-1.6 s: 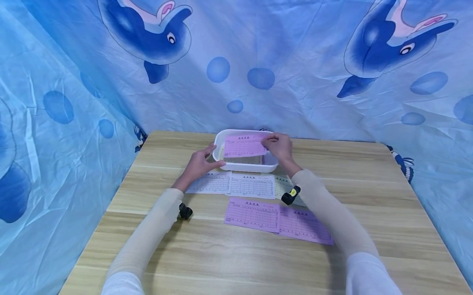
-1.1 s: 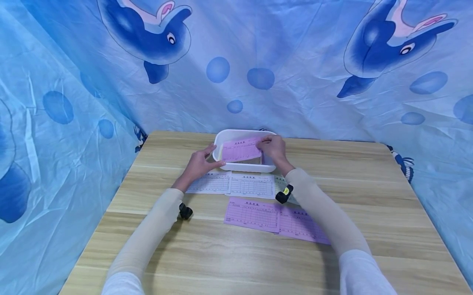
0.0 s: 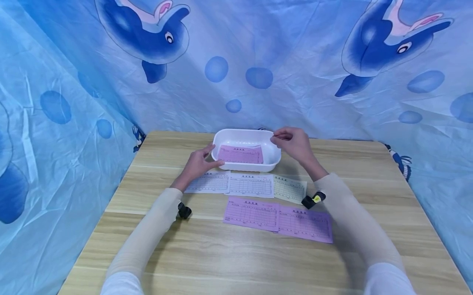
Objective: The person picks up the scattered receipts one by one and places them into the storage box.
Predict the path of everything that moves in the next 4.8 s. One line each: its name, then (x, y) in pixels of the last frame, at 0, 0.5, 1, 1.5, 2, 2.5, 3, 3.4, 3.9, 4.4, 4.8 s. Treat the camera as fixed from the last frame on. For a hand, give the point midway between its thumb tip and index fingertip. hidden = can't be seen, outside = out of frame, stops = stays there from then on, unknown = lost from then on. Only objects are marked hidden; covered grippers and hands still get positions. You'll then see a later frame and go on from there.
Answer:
pink receipt: (305, 225) (305, 225) (305, 225) (305, 225) (305, 225) (305, 224) (304, 220) (305, 223) (308, 217) (312, 202) (311, 191)
right hand: (269, 137) (289, 155) (310, 184) (321, 203) (323, 213) (321, 218) (321, 219) (322, 220) (328, 215) (334, 201) (333, 188)

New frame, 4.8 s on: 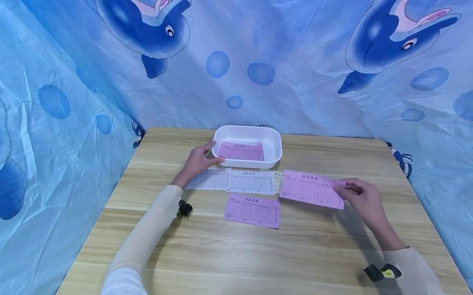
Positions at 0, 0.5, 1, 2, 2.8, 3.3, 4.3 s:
pink receipt: (313, 189) (301, 168) (283, 152) (255, 131) (243, 142) (240, 148) (241, 151)
right hand: (334, 186) (322, 164) (302, 145) (272, 124) (257, 132) (253, 136) (285, 136)

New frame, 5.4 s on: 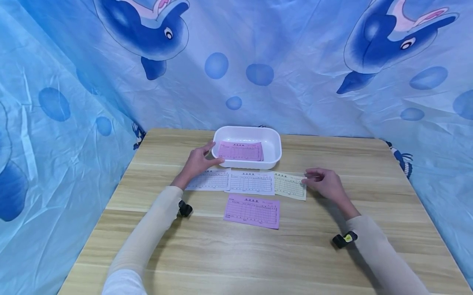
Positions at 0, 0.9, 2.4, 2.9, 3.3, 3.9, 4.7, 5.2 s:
yellow receipt: (285, 185) (286, 184) (299, 176) (308, 173) (310, 167) (294, 152) (270, 134) (254, 132)
right hand: (302, 177) (300, 183) (317, 169) (328, 167) (330, 160) (314, 148) (288, 129) (270, 126)

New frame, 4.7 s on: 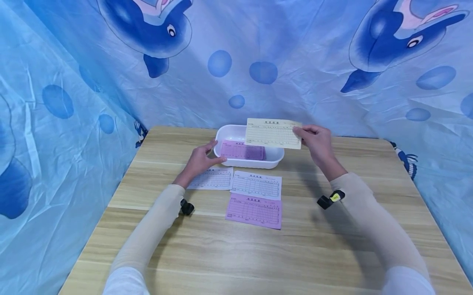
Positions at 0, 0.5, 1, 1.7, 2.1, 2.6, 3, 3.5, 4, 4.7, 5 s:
yellow receipt: (273, 134) (256, 130) (247, 134) (243, 142) (243, 150) stops
right hand: (292, 128) (273, 125) (262, 129) (255, 136) (256, 135) (267, 134) (274, 151) (275, 183) (276, 200) (275, 207) (274, 209)

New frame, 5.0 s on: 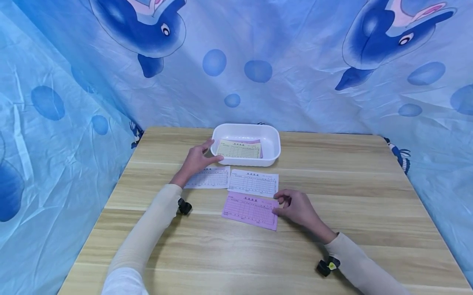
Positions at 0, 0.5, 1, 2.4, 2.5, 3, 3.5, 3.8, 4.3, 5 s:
pink receipt: (251, 211) (251, 209) (256, 208) (262, 179) (264, 176) (264, 153) (258, 136) (252, 136) (245, 137) (240, 145)
right hand: (271, 206) (271, 208) (274, 201) (284, 172) (285, 168) (286, 147) (277, 130) (270, 127) (260, 130) (252, 136)

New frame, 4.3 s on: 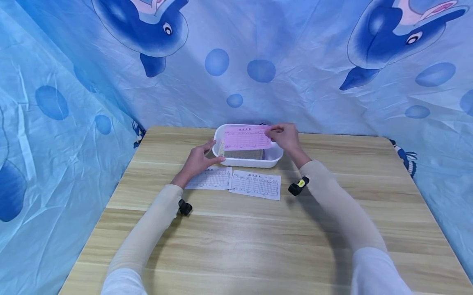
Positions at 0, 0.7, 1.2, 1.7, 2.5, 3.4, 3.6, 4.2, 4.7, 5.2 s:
pink receipt: (247, 138) (242, 145) (241, 150) stops
right hand: (263, 130) (254, 137) (261, 129) (273, 127) (278, 168) (274, 180) (273, 181) (272, 182) (273, 178) (279, 174)

